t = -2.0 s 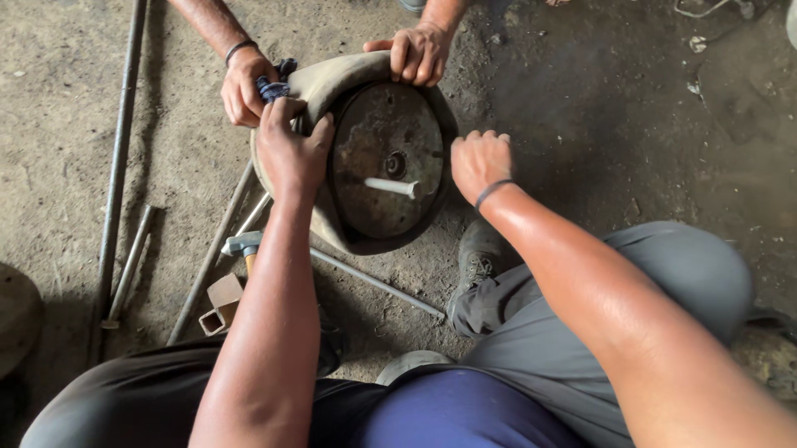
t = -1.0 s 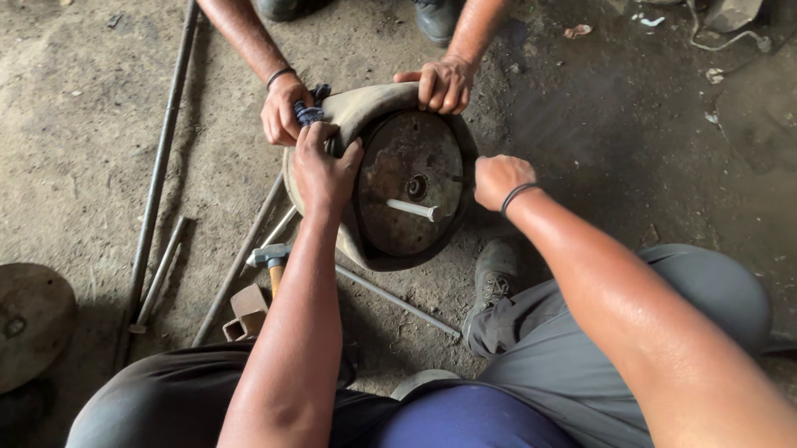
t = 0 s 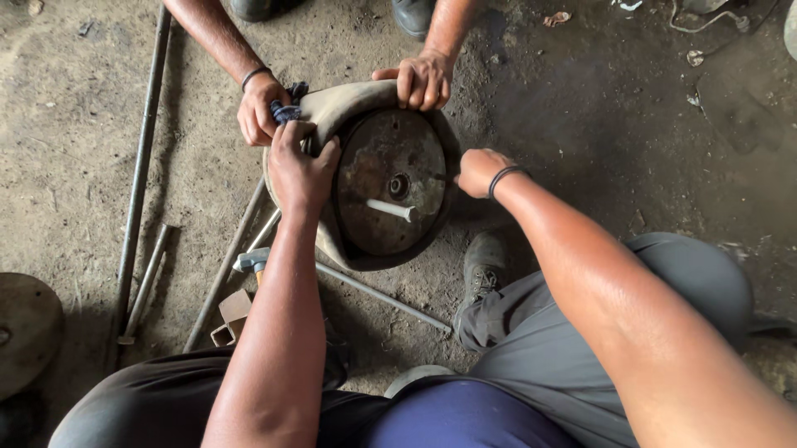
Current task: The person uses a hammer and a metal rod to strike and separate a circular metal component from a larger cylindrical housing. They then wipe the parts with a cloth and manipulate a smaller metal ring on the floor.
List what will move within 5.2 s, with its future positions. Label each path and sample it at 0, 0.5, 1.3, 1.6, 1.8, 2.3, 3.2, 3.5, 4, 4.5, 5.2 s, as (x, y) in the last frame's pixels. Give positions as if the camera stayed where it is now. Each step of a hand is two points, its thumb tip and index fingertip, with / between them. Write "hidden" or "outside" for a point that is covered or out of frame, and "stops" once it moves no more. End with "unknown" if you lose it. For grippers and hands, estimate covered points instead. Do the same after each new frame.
beige rubber cylindrical housing with metal end plate: (361, 173) (364, 168) (359, 168) (360, 167) (359, 166) (359, 166) (355, 168) (356, 165) (358, 166) (360, 166) (378, 172)
long steel bolt: (448, 179) (469, 172) (466, 170) (469, 170) (460, 168) (464, 168) (461, 169) (462, 168) (464, 164) (450, 156) (506, 161)
long steel bolt: (391, 209) (391, 209) (391, 209) (391, 209) (391, 209) (391, 209) (391, 209) (391, 209) (391, 209) (391, 209) (441, 198)
left hand: (334, 140)/(310, 129) (326, 137)/(304, 129) (325, 134)/(302, 126) (324, 134)/(301, 126) (323, 134)/(301, 126) (323, 133)/(300, 125) (318, 133)/(296, 125) (318, 132)/(295, 125) (314, 133)/(292, 126) (319, 138)/(297, 135) (382, 139)/(361, 123)
right hand: (461, 176)/(469, 174) (496, 173)/(497, 169) (486, 169)/(505, 166) (493, 151)/(499, 179) (482, 159)/(506, 174) (483, 164)/(503, 172) (481, 159)/(500, 171) (478, 167)/(497, 174) (482, 162)/(495, 167) (462, 137)/(470, 123) (444, 190)/(465, 188)

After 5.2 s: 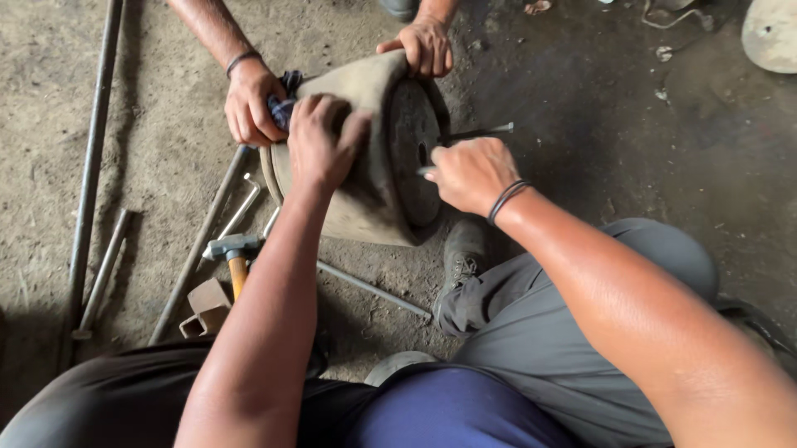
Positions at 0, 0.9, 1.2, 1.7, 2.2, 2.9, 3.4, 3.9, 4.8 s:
beige rubber cylindrical housing with metal end plate: (359, 149) (411, 146) (420, 143) (397, 148) (397, 142) (402, 149) (401, 133) (372, 136) (324, 112)
long steel bolt: (426, 172) (501, 161) (501, 155) (468, 188) (473, 179) hidden hidden (477, 122) (417, 125)
left hand: (363, 114)/(342, 97) (367, 125)/(344, 135) (366, 128)/(356, 149) (344, 109)/(325, 136) (344, 107)/(330, 136) (314, 142)/(313, 152) (319, 148)/(322, 158) (288, 124)/(299, 130) (259, 93)/(233, 96)
right hand: (425, 170)/(446, 169) (507, 165)/(509, 165) (509, 156)/(506, 155) (473, 190)/(484, 193) (472, 187)/(488, 195) (488, 206)/(493, 204) (492, 173)/(489, 174) (478, 147)/(474, 149) (425, 149)/(423, 149)

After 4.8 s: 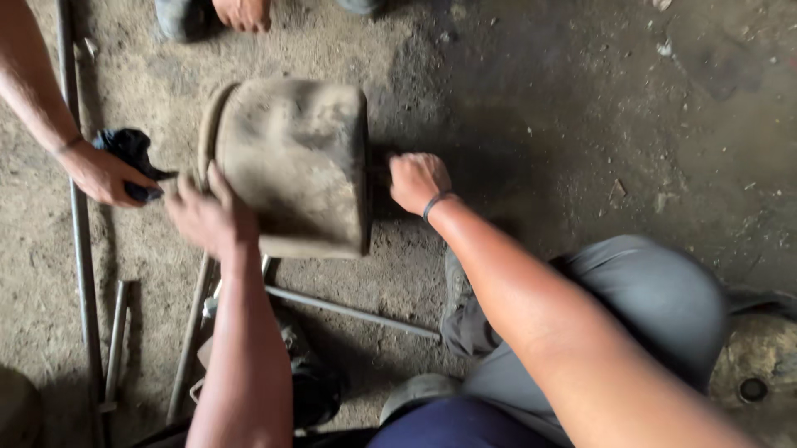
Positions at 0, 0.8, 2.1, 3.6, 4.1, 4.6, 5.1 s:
beige rubber cylindrical housing with metal end plate: (286, 168) (296, 161) (292, 196) (293, 219) (287, 211) (296, 200) (289, 196)
long steel bolt: (381, 168) (381, 174) hidden hidden hidden hidden (393, 196)
left hand: (211, 169)/(189, 174) (328, 138)/(311, 111) (309, 189)/(285, 161) (321, 186)/(321, 172) (320, 183)/(318, 171) (326, 206)/(299, 171) (323, 207)/(301, 165)
right hand: (403, 179)/(402, 179) (400, 183)/(405, 181) (407, 193)/(416, 185) (388, 192)/(399, 188) (379, 198)/(393, 195) (401, 192)/(406, 185) (410, 198)/(413, 182)

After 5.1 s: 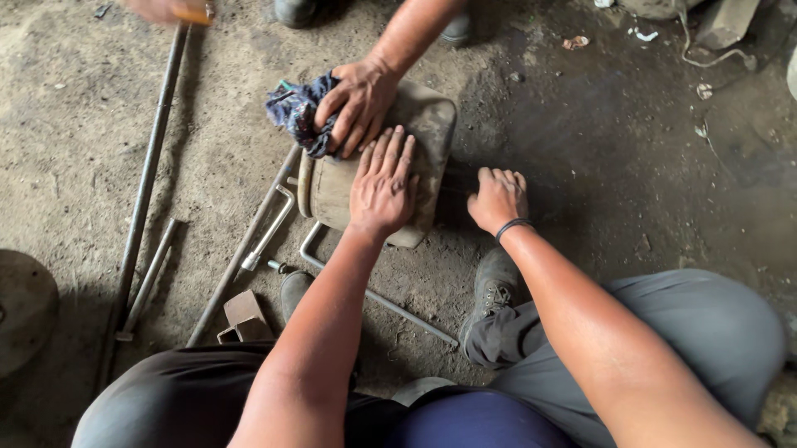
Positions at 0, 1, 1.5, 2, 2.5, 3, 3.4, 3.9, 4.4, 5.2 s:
beige rubber cylindrical housing with metal end plate: (377, 162) (386, 152) (392, 150) stops
right hand: (476, 195)/(482, 181) (473, 203)/(478, 183) (472, 203)/(476, 186) (472, 201)/(476, 186) (475, 176)/(485, 183) (465, 179)/(481, 180) (464, 177)/(481, 185) (462, 174)/(476, 181) (468, 179)/(482, 182) (461, 173)/(475, 182)

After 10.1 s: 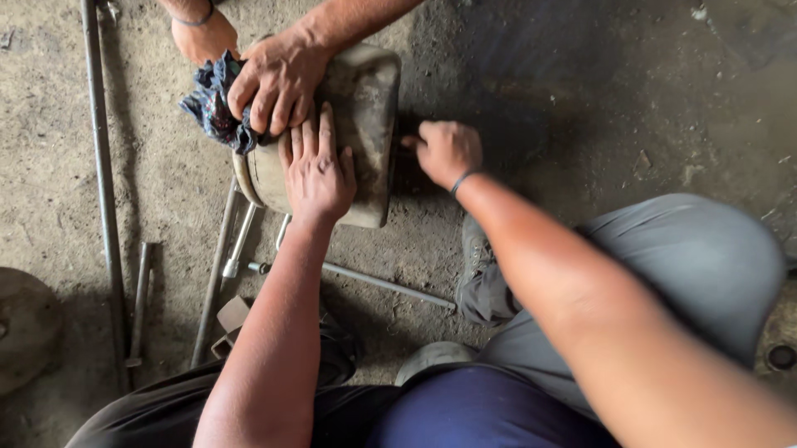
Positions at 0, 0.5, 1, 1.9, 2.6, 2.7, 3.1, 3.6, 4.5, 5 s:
beige rubber cylindrical housing with metal end plate: (316, 133) (318, 133) (319, 132) (320, 128) (319, 113) (307, 110) (325, 117) (305, 105) (305, 127) (310, 126)
long steel bolt: (403, 142) (407, 141) (407, 139) (409, 136) (414, 135) (401, 121) (418, 129) (400, 109) (420, 123) (423, 124)
left hand: (346, 150)/(319, 101) (348, 151)/(322, 103) (348, 150)/(322, 100) (350, 145)/(324, 95) (343, 136)/(315, 90) (344, 136)/(317, 92) (333, 138)/(312, 93) (315, 152)/(301, 113) (279, 152)/(239, 120) (245, 150)/(195, 119)
right hand: (405, 138)/(426, 143) (412, 138)/(428, 145) (413, 135)/(428, 143) (412, 133)/(428, 141) (409, 129)/(426, 134) (411, 127)/(425, 133) (415, 114)/(430, 120) (409, 121)/(424, 126) (445, 130)/(449, 115) (456, 117)/(451, 122)

